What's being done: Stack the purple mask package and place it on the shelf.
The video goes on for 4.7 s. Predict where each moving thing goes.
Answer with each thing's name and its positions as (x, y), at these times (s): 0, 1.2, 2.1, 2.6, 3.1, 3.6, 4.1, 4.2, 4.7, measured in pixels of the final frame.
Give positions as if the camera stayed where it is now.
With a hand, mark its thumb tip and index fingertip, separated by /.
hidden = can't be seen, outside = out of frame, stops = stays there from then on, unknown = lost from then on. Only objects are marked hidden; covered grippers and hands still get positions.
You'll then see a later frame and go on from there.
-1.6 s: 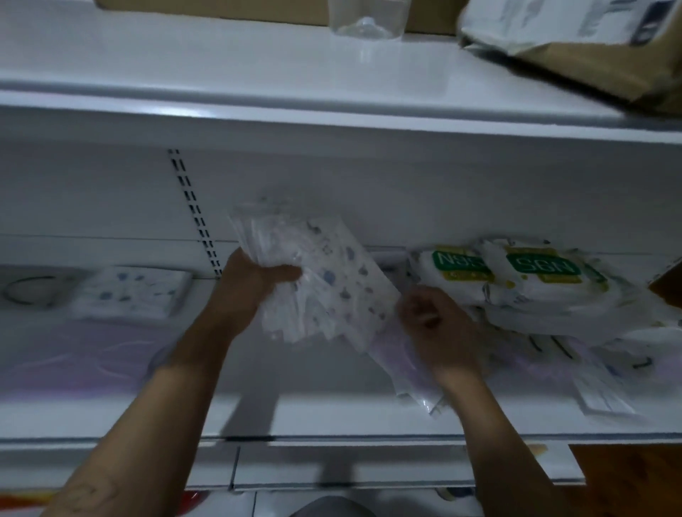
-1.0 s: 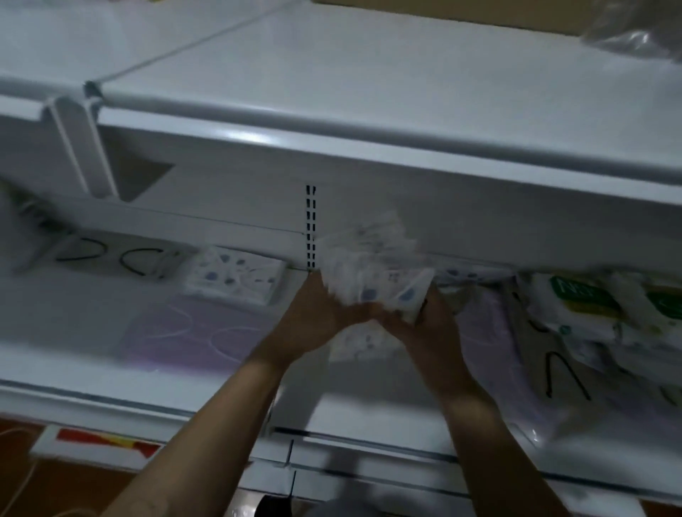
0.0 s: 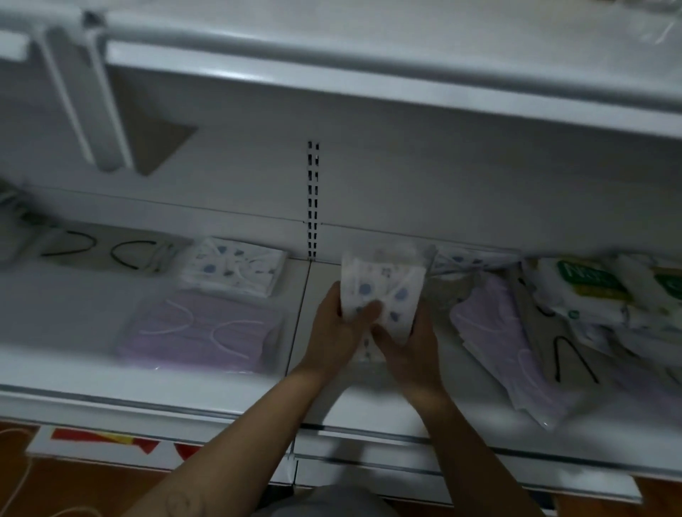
bunch of white patterned mask packages: (382, 296) (241, 258) (234, 257) stops
bunch of purple mask packages: (503, 343) (503, 343) (503, 343) (502, 325) (516, 346) (465, 344) (441, 363) (447, 360) (406, 351)
left hand: (377, 303)/(365, 284) (211, 254)/(192, 251) (469, 365)/(457, 349) (496, 342)/(481, 318) (531, 326)/(525, 345) (455, 325)/(450, 331) (436, 348)/(438, 345) (443, 330)/(448, 337) (416, 361)/(406, 350)
right hand: (370, 321)/(395, 291) (270, 258)/(291, 255) (502, 390)/(518, 371) (526, 385)/(538, 377) (552, 349)/(563, 382) (514, 350)/(501, 344) (540, 313)/(529, 318) (533, 312)/(518, 306) (508, 394)/(471, 359)

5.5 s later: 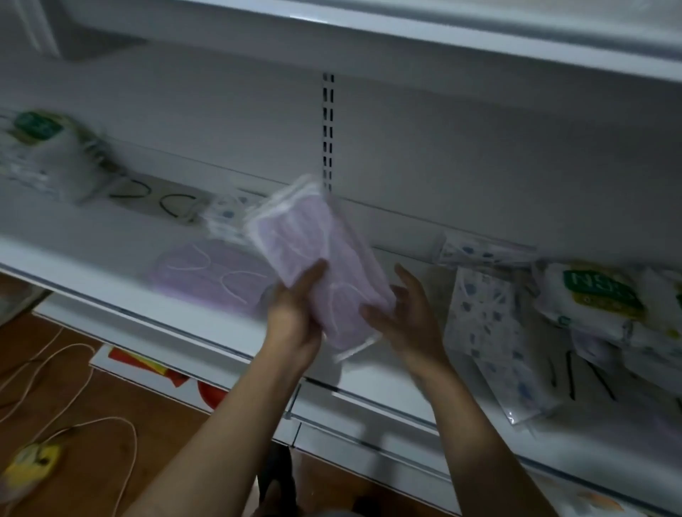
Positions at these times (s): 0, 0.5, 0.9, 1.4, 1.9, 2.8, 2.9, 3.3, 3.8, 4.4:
bunch of purple mask packages: (320, 267) (226, 281) (224, 277) (218, 272) stops
bunch of white patterned mask packages: (492, 330) (492, 330) (492, 330) (492, 330) (492, 330) (500, 334) (505, 327) (507, 346) (518, 335) (433, 301)
left hand: (332, 268)/(328, 259) (160, 265)/(145, 247) (173, 253)/(152, 247) (177, 270)/(164, 252) (294, 302)/(296, 297) (511, 347)/(493, 336) (520, 345)/(514, 343) (503, 320)/(470, 314) (544, 326)/(537, 331) (429, 300)/(424, 287)
right hand: (358, 311)/(387, 265) (269, 287)/(288, 260) (250, 283)/(302, 258) (245, 283)/(292, 250) (319, 288)/(346, 260) (495, 415)/(517, 371) (519, 405)/(520, 368) (556, 383)/(547, 364) (539, 399)/(530, 368) (534, 390)/(528, 361)

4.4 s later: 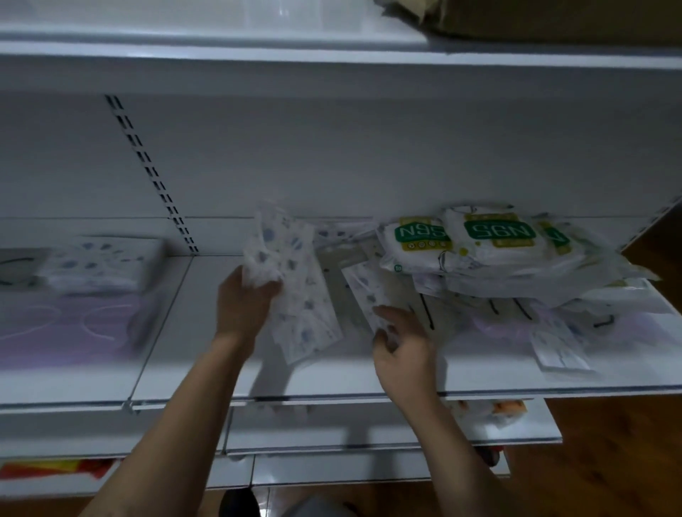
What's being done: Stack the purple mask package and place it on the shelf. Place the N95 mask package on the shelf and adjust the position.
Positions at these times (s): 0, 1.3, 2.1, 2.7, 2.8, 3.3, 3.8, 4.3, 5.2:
bunch of white patterned mask packages: (292, 286) (263, 286) (266, 290) (164, 249) (145, 254) (138, 256) (134, 259) (123, 257) (123, 257)
bunch of N95 mask packages: (499, 238) (499, 238) (499, 238) (499, 238) (499, 238) (499, 238) (499, 238) (499, 238) (450, 251)
single white patterned mask package: (370, 296) (397, 313) stops
left hand: (281, 285)/(275, 275) (233, 281)/(258, 288) (243, 311)/(224, 282) (116, 251)/(118, 239) (85, 252)/(90, 245) (55, 256)/(43, 254) (46, 253)/(26, 250) (270, 273)/(270, 268) (419, 268)/(423, 234)
right hand: (380, 332)/(374, 310) (245, 321)/(238, 310) (232, 308)/(253, 277) (162, 279)/(166, 267) (149, 273)/(147, 260) (137, 242)/(158, 247) (130, 249)/(170, 241) (323, 280)/(327, 268) (464, 253)/(499, 219)

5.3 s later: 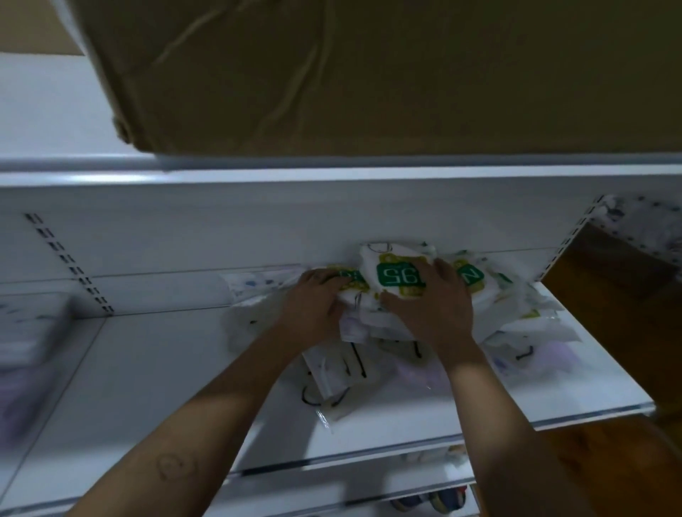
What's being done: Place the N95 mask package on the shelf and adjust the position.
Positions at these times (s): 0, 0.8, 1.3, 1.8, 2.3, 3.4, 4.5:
bunch of N95 mask packages: (399, 279) (264, 308) (301, 317) (324, 310) (311, 311) (323, 300) outside
left hand: (338, 301)/(344, 282) (231, 325)/(211, 284) (299, 306)/(298, 286) (323, 305)/(317, 291) (312, 307)/(306, 293) (309, 301)/(327, 294) outside
right hand: (382, 293)/(414, 257) (278, 302)/(264, 302) (309, 307)/(327, 273) (419, 284)/(464, 273) (432, 262)/(456, 237) (465, 276)/(474, 258) outside

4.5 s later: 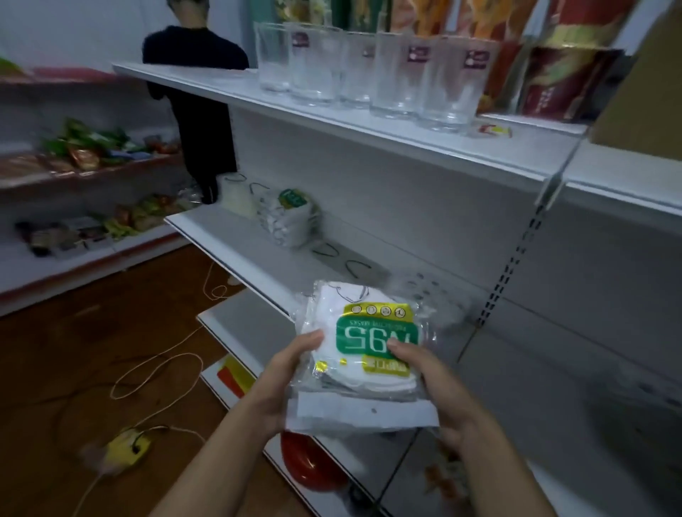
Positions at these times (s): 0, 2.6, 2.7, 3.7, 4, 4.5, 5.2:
bunch of N95 mask packages: (368, 343) (305, 266) (308, 266) (346, 247) (343, 243) (346, 243) (332, 233)
beige mask package with black loops: (343, 260) (352, 250) (363, 242) (493, 370) stops
left hand: (342, 344)/(356, 342) (284, 232)/(284, 254) (291, 238)/(290, 254) (337, 229)/(333, 237) (303, 214)/(312, 227) (292, 224)/(300, 226) (279, 203)/(280, 213)
right hand: (383, 348)/(369, 344) (361, 253)/(375, 249) (380, 248)/(388, 244) (487, 323)/(533, 321) (346, 219)/(371, 239) (335, 239)/(344, 240) (316, 229)/(313, 230)

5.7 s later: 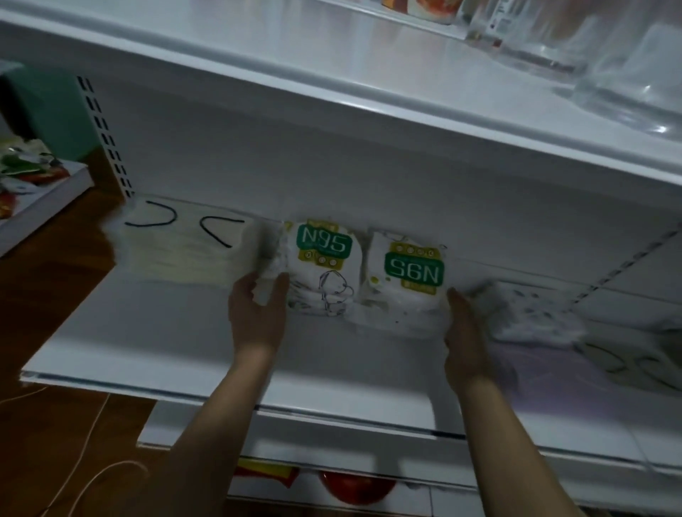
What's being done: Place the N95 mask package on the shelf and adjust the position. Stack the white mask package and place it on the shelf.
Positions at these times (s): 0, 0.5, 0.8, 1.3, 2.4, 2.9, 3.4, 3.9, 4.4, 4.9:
beige mask package with black loops: (631, 366) (631, 366) (631, 366) (654, 369) (650, 344) outside outside outside outside hidden
bunch of beige mask packages with black loops: outside outside outside outside outside outside outside outside outside (673, 354)
left hand: (284, 274)/(258, 272) (444, 313)/(423, 281) (647, 407)/(630, 378) (652, 367)/(635, 350) (676, 371)/outside outside outside outside outside outside
right hand: (445, 288)/(446, 287) (552, 360)/(583, 340) (681, 408)/outside outside (661, 355)/(655, 350) outside outside outside outside outside

